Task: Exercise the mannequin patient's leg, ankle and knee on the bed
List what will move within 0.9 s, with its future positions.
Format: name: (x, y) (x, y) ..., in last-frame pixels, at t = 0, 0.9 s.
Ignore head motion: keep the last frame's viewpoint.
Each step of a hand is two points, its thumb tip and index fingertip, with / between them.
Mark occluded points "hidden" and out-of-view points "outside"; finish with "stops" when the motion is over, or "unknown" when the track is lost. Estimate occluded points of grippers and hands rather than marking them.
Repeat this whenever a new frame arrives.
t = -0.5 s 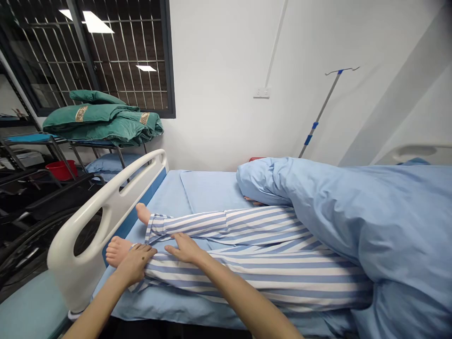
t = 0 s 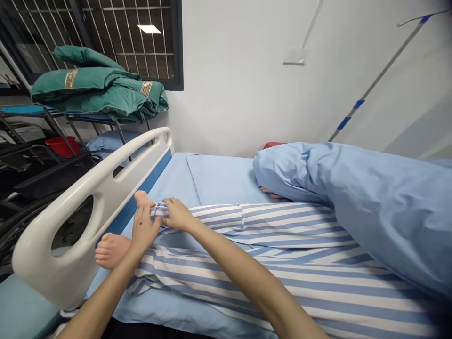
right hand: (162, 219)/(162, 202) (159, 224)/(162, 212)

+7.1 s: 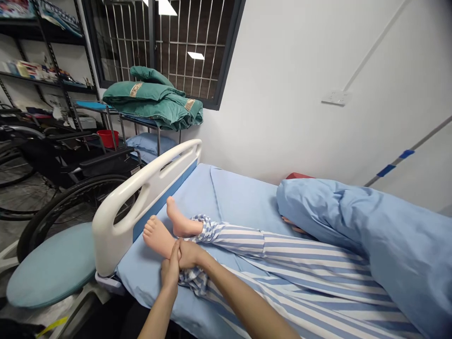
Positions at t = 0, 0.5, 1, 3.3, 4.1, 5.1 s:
mannequin's left foot: (159, 237) (160, 237) (158, 236) (161, 238) (161, 252) (161, 252)
left hand: (178, 246)/(182, 256) (175, 250)/(182, 261) (181, 242)/(188, 256) (174, 250)/(175, 261) (173, 218)/(173, 214) (176, 200)/(176, 201)
right hand: (180, 264)/(178, 254) (177, 261)/(178, 248) (174, 267)/(175, 254) (172, 262)/(177, 251) (177, 235)/(181, 223) (174, 232)/(183, 219)

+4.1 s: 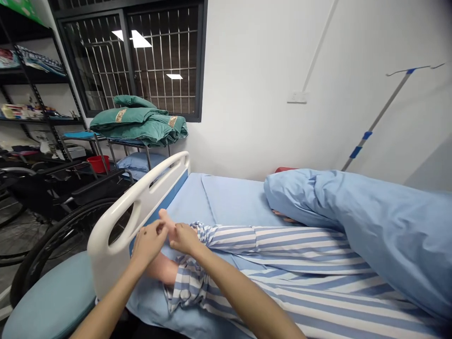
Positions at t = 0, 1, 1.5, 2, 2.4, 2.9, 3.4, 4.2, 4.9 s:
left hand: (163, 228)/(164, 225) (168, 212)/(168, 213) (165, 214)/(163, 215) (171, 218)/(167, 219) (170, 212)/(171, 215) (162, 214)/(162, 216) (168, 216)/(166, 220) (166, 210)/(166, 209) unknown

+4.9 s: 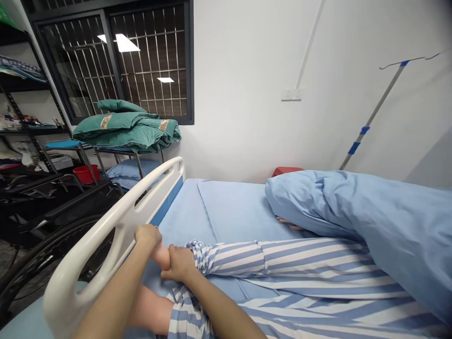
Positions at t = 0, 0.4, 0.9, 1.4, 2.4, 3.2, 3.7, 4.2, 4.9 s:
mannequin's left foot: (143, 307) (143, 307) (143, 307) (134, 310) (139, 305) (134, 308) (136, 311) (140, 308) (131, 307)
mannequin's right foot: (161, 255) (165, 256) (162, 259) (157, 268) stops
right hand: (163, 275)/(171, 255) (161, 275)/(171, 254) (162, 276)/(171, 256) (160, 277)/(167, 258) (133, 337)/(145, 296) outside/(143, 301) unknown

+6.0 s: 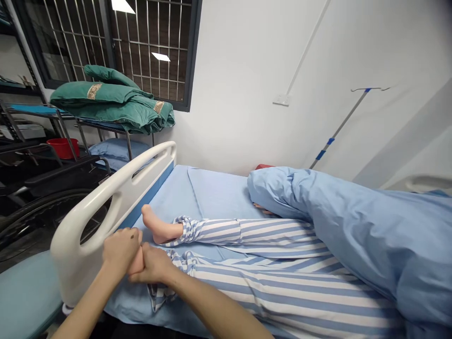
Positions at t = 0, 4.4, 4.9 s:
right hand: (129, 284)/(140, 256) (153, 241)/(161, 226) (147, 254)/(149, 237)

